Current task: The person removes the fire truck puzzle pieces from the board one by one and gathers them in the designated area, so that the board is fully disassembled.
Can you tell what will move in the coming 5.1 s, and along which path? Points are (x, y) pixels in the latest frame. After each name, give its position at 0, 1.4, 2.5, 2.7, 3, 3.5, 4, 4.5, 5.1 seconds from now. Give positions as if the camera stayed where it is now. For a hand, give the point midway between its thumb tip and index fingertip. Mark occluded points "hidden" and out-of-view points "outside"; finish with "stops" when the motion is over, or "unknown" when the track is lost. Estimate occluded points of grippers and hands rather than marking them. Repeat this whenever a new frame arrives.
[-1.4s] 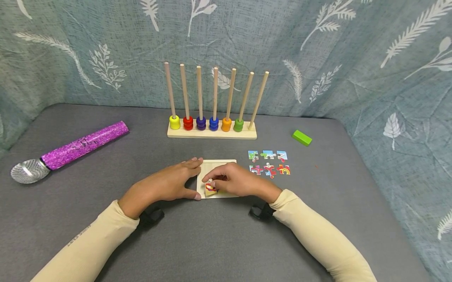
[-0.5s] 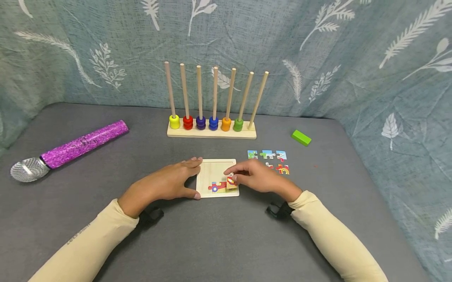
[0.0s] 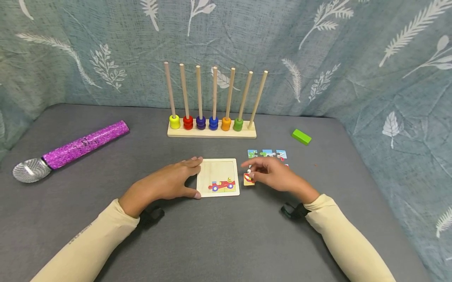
puzzle piece with striped traffic cone: (249, 179) (257, 184) (257, 185) (257, 185) (257, 185) hidden hidden hidden hidden
right hand: (237, 171) (247, 177) (239, 171) (235, 171) (229, 175) (221, 178) (215, 180) stops

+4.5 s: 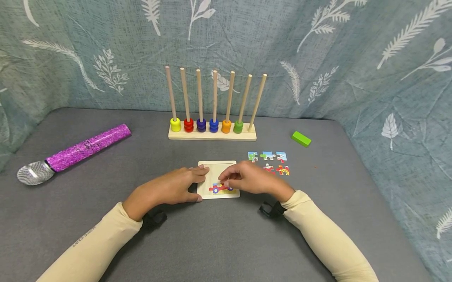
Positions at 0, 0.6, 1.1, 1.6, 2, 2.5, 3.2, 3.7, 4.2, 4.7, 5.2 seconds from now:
puzzle piece with fire truck wheel and blue window: (216, 189) (216, 189) (217, 189) (217, 188) (217, 189) (217, 189) (217, 192) (227, 190) (241, 187) (253, 184) (268, 182)
right hand: (215, 181) (214, 184) (211, 184) (210, 182) (209, 184) (209, 184) (207, 186) (217, 184) (231, 181) (243, 178) (257, 177)

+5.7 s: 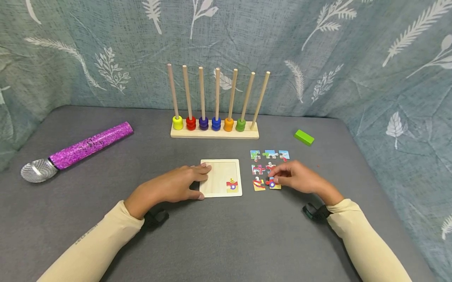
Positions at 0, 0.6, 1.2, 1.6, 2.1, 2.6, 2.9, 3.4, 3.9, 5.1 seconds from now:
right hand: (261, 178) (263, 174) (257, 171) (248, 172) (236, 181) (228, 184) (226, 180) (224, 178) (224, 179) (223, 184)

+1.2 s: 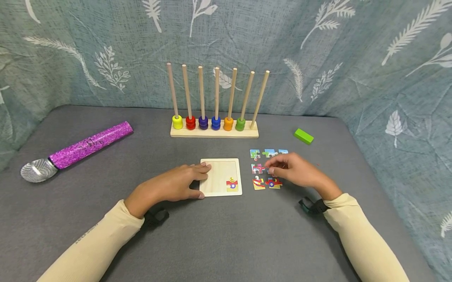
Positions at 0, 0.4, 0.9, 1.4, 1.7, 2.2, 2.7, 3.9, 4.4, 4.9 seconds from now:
puzzle piece with fire truck wheel and yellow tab: (232, 185) (232, 185) (232, 185) (232, 185) (232, 185) (232, 185) (232, 185) (233, 187) (241, 185) (252, 180)
right hand: (257, 170) (248, 171) (236, 180) (228, 183) (227, 179) (224, 176) (224, 178) (223, 183) (231, 181) (241, 173)

